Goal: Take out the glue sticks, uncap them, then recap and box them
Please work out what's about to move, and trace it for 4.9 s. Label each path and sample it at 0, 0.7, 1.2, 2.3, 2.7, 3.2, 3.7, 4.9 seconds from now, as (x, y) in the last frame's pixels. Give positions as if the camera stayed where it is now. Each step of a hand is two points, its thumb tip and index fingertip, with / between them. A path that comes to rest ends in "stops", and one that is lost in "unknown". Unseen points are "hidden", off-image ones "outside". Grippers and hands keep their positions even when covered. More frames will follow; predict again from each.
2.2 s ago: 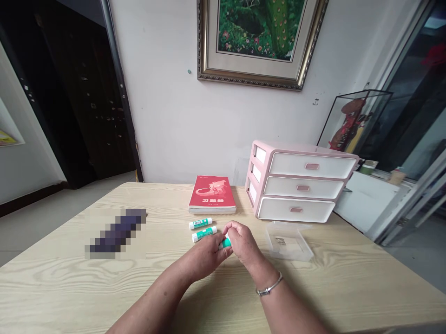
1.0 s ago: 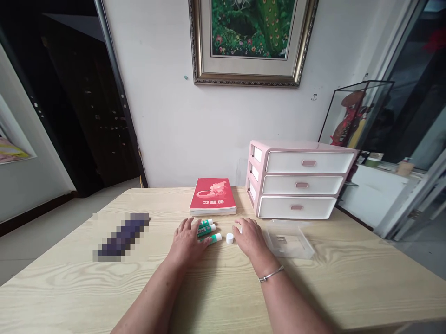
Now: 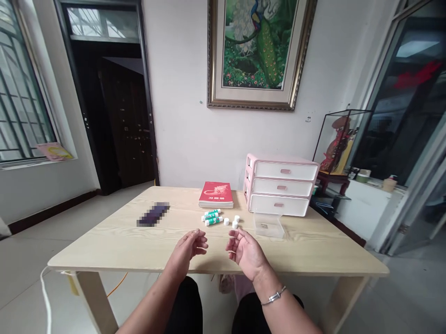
left hand: (200, 228)/(204, 234) (172, 196)/(172, 226) (188, 184)/(191, 204) (191, 191)/(192, 214) (190, 191)/(191, 213) (190, 191)/(191, 214) (191, 191)/(192, 214) (208, 204)/(207, 207)
right hand: (239, 226)/(231, 233) (237, 194)/(233, 221) (232, 186)/(228, 202) (233, 195)/(229, 215) (233, 194)/(228, 213) (234, 194)/(228, 213) (234, 194)/(228, 213) (224, 194)/(228, 203)

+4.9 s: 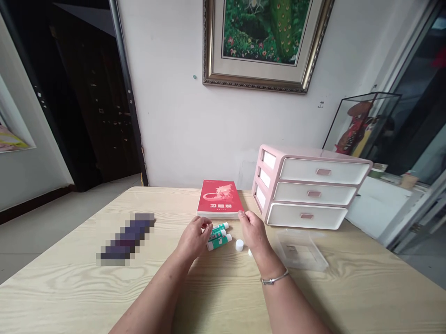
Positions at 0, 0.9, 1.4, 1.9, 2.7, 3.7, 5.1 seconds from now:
green and white glue stick: (220, 242) (225, 243) (226, 244) (224, 233) (225, 236) stops
white glue stick cap: (240, 245) (242, 242) (242, 242) (242, 223) (235, 228) (232, 233) (232, 234)
left hand: (212, 224)/(211, 227) (217, 238)/(216, 236) (224, 249)/(221, 244) (227, 236)/(225, 236) (227, 239)/(227, 238) (230, 241)/(228, 246) (227, 243)/(227, 238)
right hand: (238, 211)/(243, 224) (240, 243)/(236, 237) (240, 243)/(238, 240) (241, 222)/(239, 218) (238, 227)/(234, 221) (233, 232)/(229, 230) (232, 233)/(228, 232)

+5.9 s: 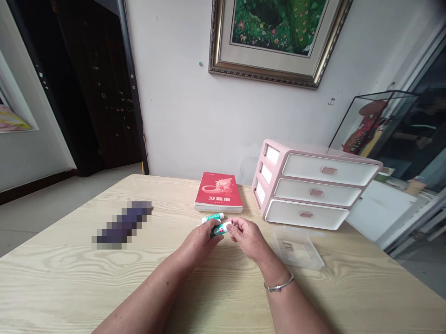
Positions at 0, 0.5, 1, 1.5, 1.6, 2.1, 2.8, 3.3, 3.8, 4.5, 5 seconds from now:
green and white glue stick: (220, 229) (215, 236) (205, 234) (205, 236) (206, 236) (227, 227) (294, 245) (291, 245) (293, 245) stops
white glue stick cap: (228, 225) (224, 225) (208, 223) (207, 226) (207, 226) (225, 221) (285, 241) stops
white glue stick cap: (248, 246) (248, 246) (248, 246) (248, 246) (248, 246) (248, 246) (248, 246) (248, 246) (248, 246) (239, 241) (234, 219)
left hand: (221, 236)/(221, 230) (223, 226)/(223, 236) (209, 215)/(210, 238) (209, 219)/(209, 236) (208, 218)/(209, 234) (215, 221)/(226, 220) (214, 219)/(216, 224) (215, 221)/(212, 233) (211, 223)/(210, 225) (208, 236)/(213, 228) (216, 226)/(215, 225)
right hand: (227, 224)/(224, 225) (232, 219)/(225, 219) (228, 223)/(222, 227) (218, 234)/(214, 229) (214, 237)/(212, 229) (225, 232)/(224, 218) (295, 250)/(291, 246) (292, 249)/(289, 244) (288, 241)/(281, 241) (240, 242)/(238, 238) (233, 219)/(234, 214)

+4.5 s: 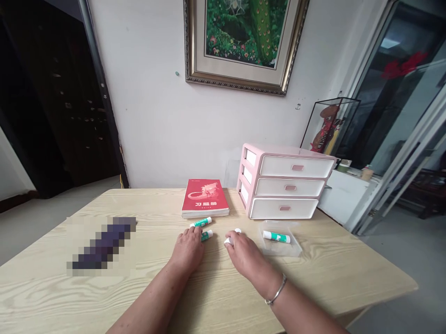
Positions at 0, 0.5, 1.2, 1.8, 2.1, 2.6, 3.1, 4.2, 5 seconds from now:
green and white glue stick: (204, 237) (200, 227) (208, 232) (208, 231) (207, 232) (208, 233) stops
white glue stick cap: (228, 241) (221, 220) (223, 222) (222, 223) (220, 223) (219, 225) (218, 227) (216, 233) (216, 231)
left hand: (198, 241)/(202, 233) (204, 230)/(204, 230) (212, 231)/(212, 236) (211, 231)/(210, 237) (212, 232)/(212, 236) (213, 234)/(212, 238) (213, 235)/(212, 238) (215, 238)/(215, 243) (215, 237)/(214, 245)
right hand: (228, 242)/(226, 238) (220, 221)/(220, 216) (225, 221)/(222, 217) (222, 224)/(219, 218) (222, 225)/(218, 217) (221, 227)/(217, 217) (220, 229)/(216, 219) (218, 229)/(217, 228) (219, 229)/(215, 225)

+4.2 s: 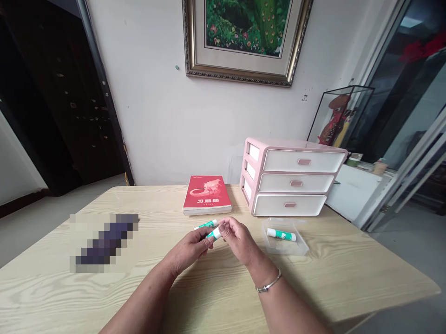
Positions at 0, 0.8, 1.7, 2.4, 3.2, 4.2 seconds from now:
green and white glue stick: (211, 236) (211, 234) (213, 232) (209, 245) (290, 239) (273, 254)
white glue stick cap: (217, 232) (217, 229) (220, 227) (208, 234) (277, 234) (263, 251)
left hand: (217, 237)/(217, 242) (216, 236)/(216, 244) (216, 235)/(219, 237) (210, 227)/(211, 245) (223, 242)/(224, 241) (208, 231)/(207, 231)
right hand: (219, 227)/(218, 226) (220, 227)/(216, 223) (225, 221)/(216, 226) (204, 246)/(205, 242) (288, 241)/(280, 236) (274, 251)/(261, 246)

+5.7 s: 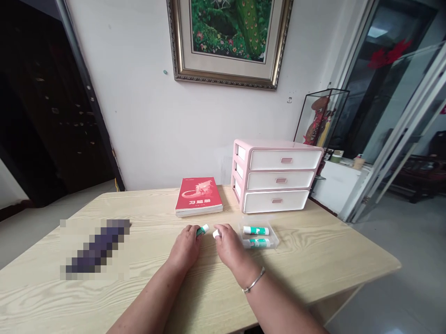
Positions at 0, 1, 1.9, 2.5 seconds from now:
green and white glue stick: (200, 231) (206, 236) stops
white glue stick cap: (216, 234) (219, 223) (217, 226) (215, 229)
left hand: (201, 234)/(202, 231) (209, 233)/(209, 239) stops
right hand: (219, 236)/(214, 226) (220, 224)/(217, 217) (219, 228)/(214, 219) (218, 230)/(213, 221)

